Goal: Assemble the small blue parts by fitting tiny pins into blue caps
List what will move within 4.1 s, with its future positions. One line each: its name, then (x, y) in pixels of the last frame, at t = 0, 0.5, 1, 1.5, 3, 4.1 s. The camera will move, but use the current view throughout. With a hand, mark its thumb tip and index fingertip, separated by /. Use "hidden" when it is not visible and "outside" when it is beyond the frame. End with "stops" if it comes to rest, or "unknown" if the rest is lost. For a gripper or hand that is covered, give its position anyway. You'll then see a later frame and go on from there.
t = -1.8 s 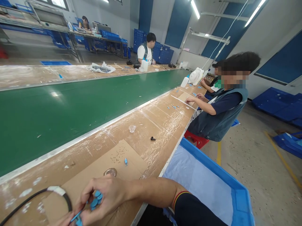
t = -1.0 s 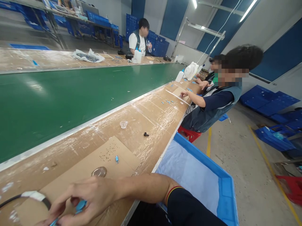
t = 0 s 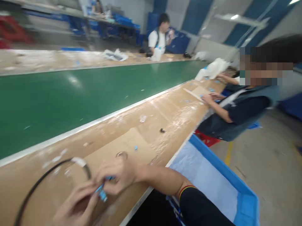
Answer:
left hand: (102, 184)/(101, 187) (99, 186)/(101, 184) (100, 185)/(102, 183) (96, 184)/(95, 182) (105, 172)/(103, 169) (105, 172)/(103, 169)
right hand: (101, 182)/(100, 184) (98, 182)/(93, 189) (100, 182)/(96, 189) (107, 185)/(103, 189) (173, 143)/(174, 144) (174, 145)/(175, 146)

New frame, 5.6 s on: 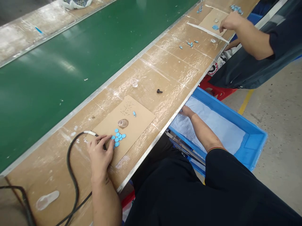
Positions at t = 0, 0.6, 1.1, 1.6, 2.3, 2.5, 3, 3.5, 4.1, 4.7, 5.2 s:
left hand: (112, 139)/(112, 137) (112, 139)/(112, 137) (112, 139)/(112, 137) (112, 139)/(112, 137) (112, 139)/(112, 137) (112, 139)/(112, 137) (112, 139)/(112, 137) (112, 139)/(112, 137) (113, 141)/(114, 140) (99, 146)/(100, 146) (98, 142)/(93, 143)
right hand: (176, 112)/(176, 110) (180, 112)/(178, 109) (177, 111)/(177, 108) (178, 110)/(178, 107) (178, 109)/(179, 107) (177, 109)/(178, 107) (177, 108)/(178, 107) (179, 106)/(180, 106) (141, 111)/(138, 108) (181, 97)/(180, 96) (179, 111)/(179, 113)

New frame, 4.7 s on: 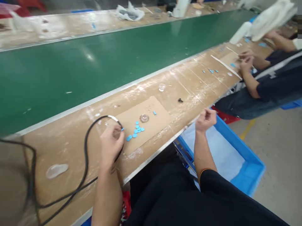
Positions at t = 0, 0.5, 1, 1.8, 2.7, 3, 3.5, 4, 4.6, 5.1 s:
small blue piece with metal pins: (155, 113) (155, 113) (155, 113) (155, 113) (155, 113) (155, 113) (155, 113) (155, 113) (155, 110) (146, 111)
right hand: (201, 110)/(198, 110) (188, 124)/(187, 126) (187, 123)/(187, 125) (189, 122)/(189, 123) (188, 122)/(189, 122) (188, 122)/(189, 122) (192, 122)/(191, 121) (181, 107)/(179, 105) (156, 110)/(156, 109) (148, 112)/(146, 113)

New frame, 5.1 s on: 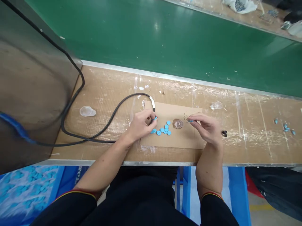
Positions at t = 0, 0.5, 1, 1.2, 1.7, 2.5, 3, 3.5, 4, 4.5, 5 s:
small blue piece with metal pins: (191, 121) (186, 125) (183, 126) (183, 126) (186, 125) (195, 122) (194, 117) (199, 115) (195, 116) (218, 111) (225, 111)
left hand: (154, 120)/(151, 123) (157, 118)/(157, 116) (155, 117)/(157, 116) (155, 117)/(157, 117) (153, 117)/(157, 116) (154, 117)/(157, 117) (154, 119)/(159, 119) (155, 119)/(159, 119) (155, 119)/(159, 119) (158, 119)/(160, 117) (161, 119)/(158, 114)
right hand: (191, 122)/(187, 121) (187, 126)/(185, 126) (186, 127)/(183, 128) (186, 127)/(184, 128) (188, 127)/(188, 129) (193, 123)/(195, 124) (194, 118)/(194, 117) (198, 116)/(198, 115) (195, 117)/(196, 116) (217, 112)/(221, 111) (228, 111)/(222, 106)

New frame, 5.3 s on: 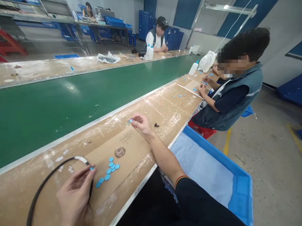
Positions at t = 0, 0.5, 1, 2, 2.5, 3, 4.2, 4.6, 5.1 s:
small blue piece with metal pins: (130, 121) (140, 119) (140, 122) (86, 163) (87, 165) (92, 163) (84, 172) (82, 172) (82, 174)
round blue cap: (92, 168) (92, 167) (93, 168) (75, 175) (79, 176) (80, 178) (79, 176) (81, 175) (81, 174)
left hand: (96, 166)/(90, 165) (95, 166)/(90, 166) (95, 168)/(94, 165) (78, 174)/(75, 171) (73, 180)/(82, 175) (83, 175)/(75, 179) (72, 183)/(81, 177) (74, 182)/(83, 177) (77, 181)/(84, 176)
right hand: (131, 120)/(133, 118) (139, 119)/(141, 116) (137, 121)/(141, 119) (87, 164)/(93, 162) (91, 165)/(91, 160) (89, 169)/(90, 158) (86, 174)/(87, 169) (85, 175)/(83, 173) (86, 175)/(80, 175)

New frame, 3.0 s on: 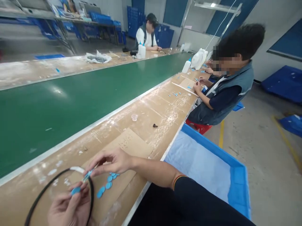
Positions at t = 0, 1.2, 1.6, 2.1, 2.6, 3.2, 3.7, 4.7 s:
small blue piece with metal pins: (88, 175) (80, 184) (78, 185) (77, 187) (77, 187) (78, 187) (79, 186) (78, 191)
left hand: (79, 187)/(70, 192) (67, 199)/(76, 189) (69, 198)/(79, 189) (72, 196)/(81, 187) (76, 195)/(81, 188) (75, 194)/(80, 188) (74, 195)/(80, 188) (71, 198)/(79, 189)
right hand: (85, 181)/(85, 168) (83, 186)/(83, 182) (82, 188)/(79, 187) (82, 188)/(76, 189) (83, 187)/(73, 190) (83, 186)/(74, 191) (83, 187)/(79, 189) (82, 194)/(77, 205)

